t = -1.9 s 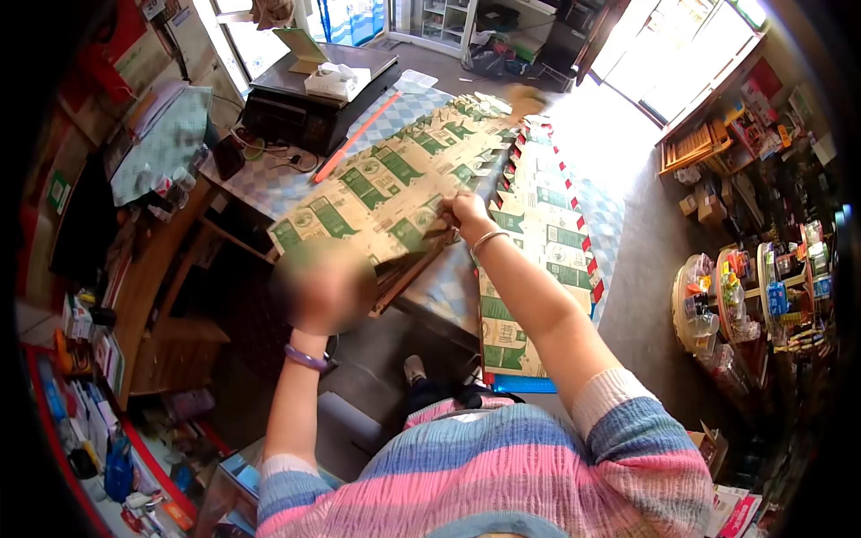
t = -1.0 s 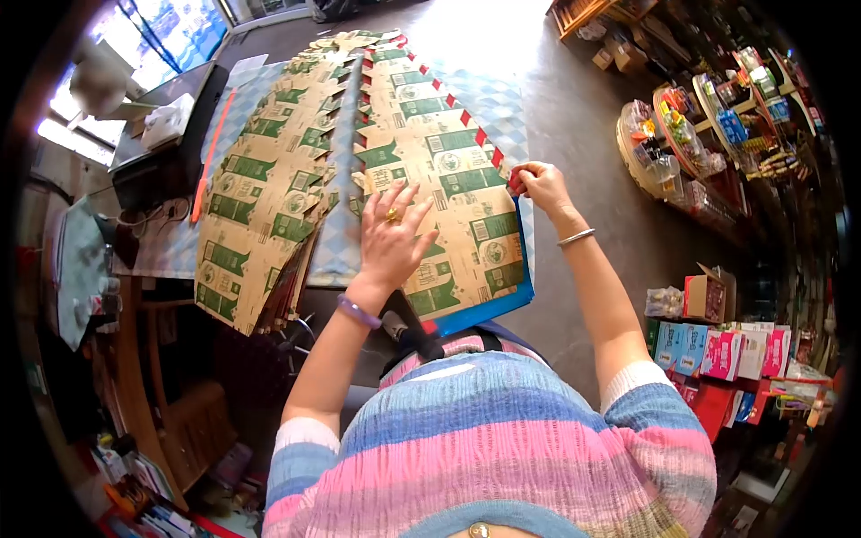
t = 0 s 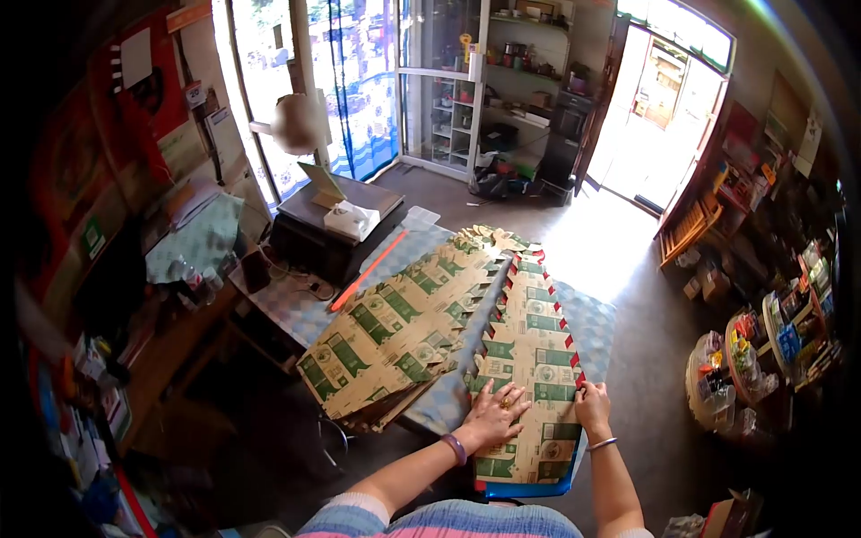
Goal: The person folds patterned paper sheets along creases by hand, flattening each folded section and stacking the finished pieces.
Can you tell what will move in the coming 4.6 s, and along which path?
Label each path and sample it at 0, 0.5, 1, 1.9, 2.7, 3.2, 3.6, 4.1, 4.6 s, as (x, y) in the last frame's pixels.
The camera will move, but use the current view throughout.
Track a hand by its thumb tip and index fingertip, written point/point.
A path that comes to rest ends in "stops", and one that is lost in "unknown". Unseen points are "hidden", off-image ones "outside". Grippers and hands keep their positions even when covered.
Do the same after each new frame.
green-printed brown paper sheet: (527, 356) (527, 356) (527, 356) (533, 364) (531, 375) (529, 377) (531, 357) (530, 359) (526, 364)
left hand: (520, 427)/(528, 402) (521, 427)/(529, 402) (520, 426)/(528, 402) (474, 392)/(502, 381) (489, 401)/(499, 391) (487, 401)/(496, 392) (493, 385)/(485, 364) (492, 381)/(478, 361) (493, 383)/(477, 358)
right hand: (579, 392)/(582, 386) (580, 390)/(585, 388) (584, 385)/(585, 383) (584, 385)/(582, 385) (576, 414)/(572, 401) (573, 409)/(571, 398) (568, 391)/(578, 384) (567, 385)/(576, 384) (563, 387)/(579, 373)

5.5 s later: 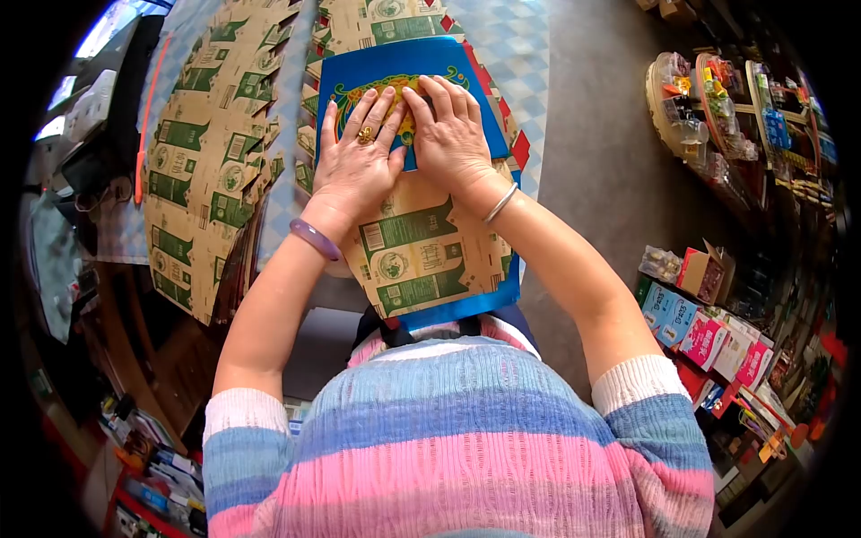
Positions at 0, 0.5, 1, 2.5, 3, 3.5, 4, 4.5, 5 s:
green-printed brown paper sheet: (404, 87) (397, 83) (406, 94) (427, 173) (429, 177) (431, 155) (432, 153) (438, 149) (442, 170)
left hand: (399, 149)/(402, 103) (400, 149)/(401, 103) (318, 173)/(311, 150) (389, 269)/(391, 257) (395, 268)/(390, 258) (436, 231)/(448, 189) (442, 229)/(446, 179) (432, 230)/(437, 188) (386, 246)/(375, 243)
right hand: (416, 125)/(409, 88) (422, 125)/(413, 92) (508, 123)/(513, 112) (454, 260)/(451, 255) (449, 251)/(450, 250) (447, 226)/(466, 205) (464, 228)/(467, 202) (465, 227)/(468, 202) (460, 269)/(453, 265)

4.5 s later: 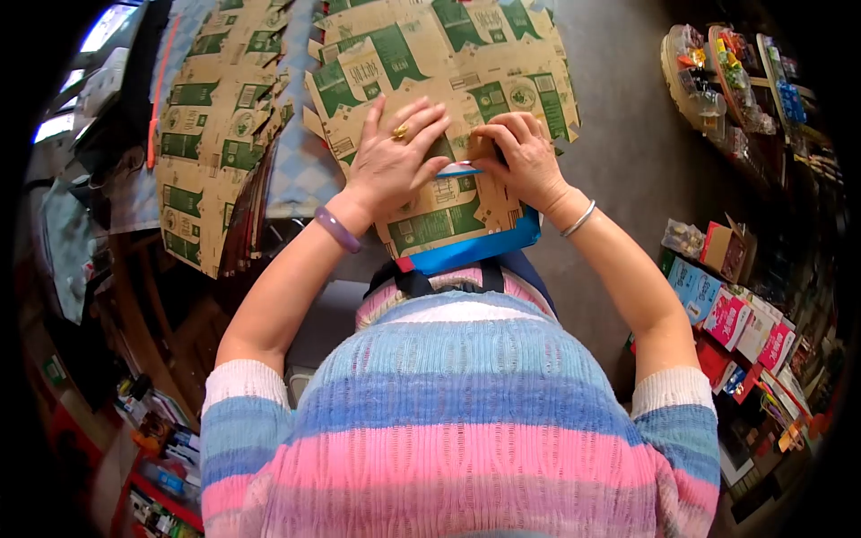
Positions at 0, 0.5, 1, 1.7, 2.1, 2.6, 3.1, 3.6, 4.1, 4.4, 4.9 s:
green-printed brown paper sheet: (444, 81) (449, 97) (444, 94) outside (123, 122) (200, 139) (216, 119) stops
green-printed brown paper sheet: (451, 215) (451, 215) (451, 215) (451, 215) (451, 215) (451, 215) (451, 215) (451, 215) (451, 215) (451, 215) (410, 91)
left hand: (443, 162)/(446, 119) (393, 173)/(382, 171) (382, 161)/(362, 138) (324, 76)/(273, 116) (148, 239)/(142, 240) (205, 257)/(206, 257) (308, 184)/(288, 158) (424, 153)/(417, 110) (424, 154)/(416, 110) (424, 152)/(415, 110) (322, 147)/(337, 125)
right hand: (477, 160)/(478, 133) (471, 194)/(465, 193) (504, 154)/(497, 158) (731, 70)/(719, 45) (180, 28)/(191, 22) (257, 78)/(275, 79) (538, 75)/(525, 76) (525, 67)/(517, 70) (518, 65)/(518, 58) (509, 83)/(511, 79) (509, 78)/(505, 80)

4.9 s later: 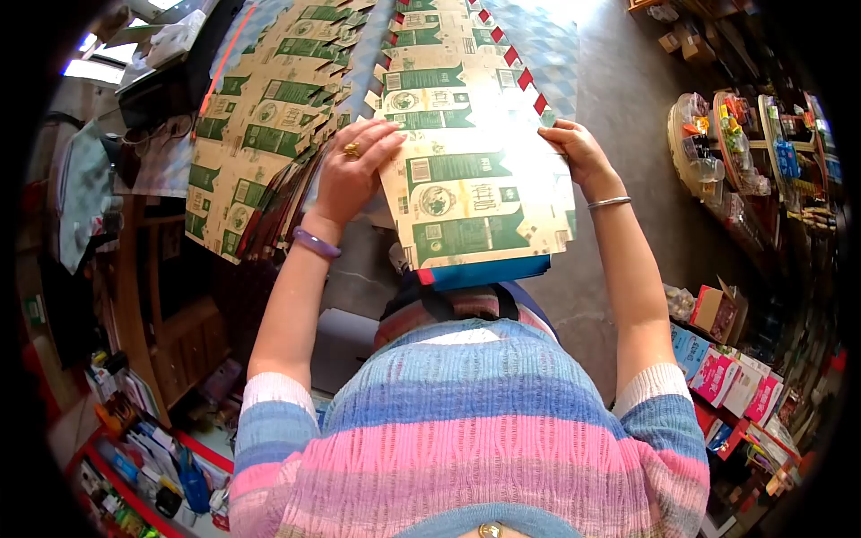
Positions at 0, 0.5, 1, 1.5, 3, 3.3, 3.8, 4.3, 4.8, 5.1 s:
green-printed brown paper sheet: (464, 121) (458, 119) (463, 121) (456, 87) (446, 90) (456, 90) (420, 42) (464, 98) (485, 134) (484, 133)
left hand: (379, 153)/(398, 136) (398, 162)/(406, 147) (398, 160)/(403, 143) (404, 132)/(376, 113) unknown
right hand: (538, 127)/(534, 128) (543, 161)/(533, 141) (534, 151)/(528, 139) (517, 122)/(538, 119) (478, 109)/(469, 78) (515, 86)/(528, 61) (532, 32)/(534, 26) (478, 221)/(465, 206) (496, 226)/(491, 209) (489, 221)/(486, 212)

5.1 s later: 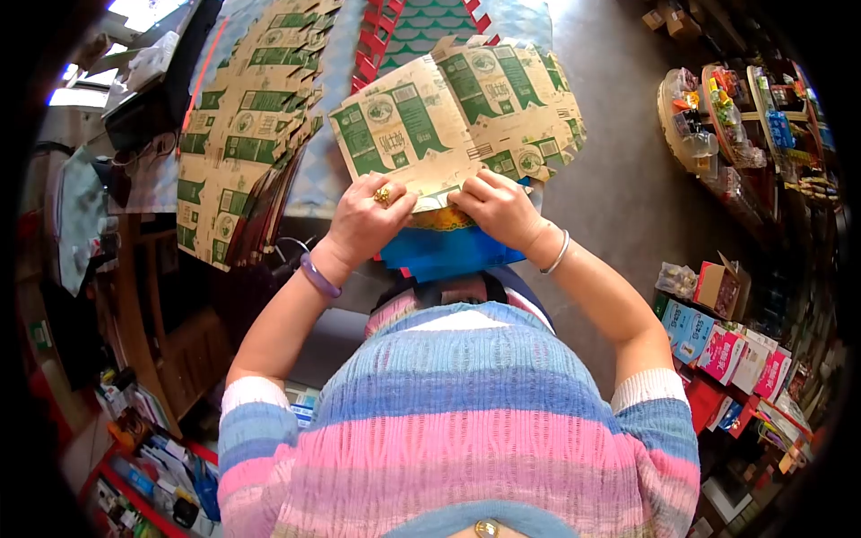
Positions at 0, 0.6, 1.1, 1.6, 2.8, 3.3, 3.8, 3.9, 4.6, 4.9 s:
green-printed brown paper sheet: (457, 121) (455, 121) (456, 119) (450, 120) (460, 114) (518, 40) (186, 83) (228, 100) (248, 118) (253, 120)
left hand: (409, 216)/(412, 196) (402, 201)/(393, 194) (442, 179)/(447, 140) (441, 179)/(446, 142) (434, 185)/(425, 179) (388, 90)/(381, 84) (171, 205)/(166, 207) (208, 219)/(202, 221) (229, 216)/(224, 218) (234, 222)/(234, 220)
right hand: (465, 208)/(461, 200) (455, 194)/(458, 188) (464, 180)/(473, 164) (438, 154)/(427, 120) (590, 139)/(579, 147) (647, 31)/(654, 23) outside (261, 32)/(266, 14) (273, 52)/(282, 39) (296, 71)/(300, 55)

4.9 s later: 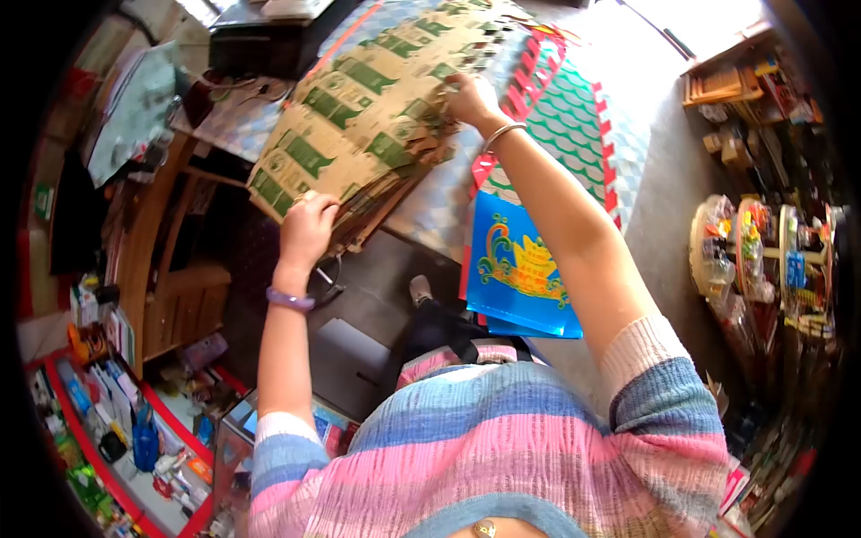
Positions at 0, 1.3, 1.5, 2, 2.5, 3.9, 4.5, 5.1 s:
stack of blue, red and green decorated paper sheets: (538, 195) (544, 195) (589, 191) (619, 166) (570, 193) (557, 218) stops
left hand: (335, 206)/(333, 205) (488, 286)/(478, 236) (522, 268)/(516, 209) (624, 259)/(643, 257) (573, 332)/(588, 335) (511, 235)/(519, 198) (510, 234)/(519, 198) unknown
right hand: (441, 93)/(447, 80) (601, 237)/(597, 224) (661, 217)/(657, 201) (572, 146)/(566, 135) (499, 229)/(500, 216) (621, 250)/(622, 238) (620, 248)/(622, 239) (621, 238)/(622, 235)

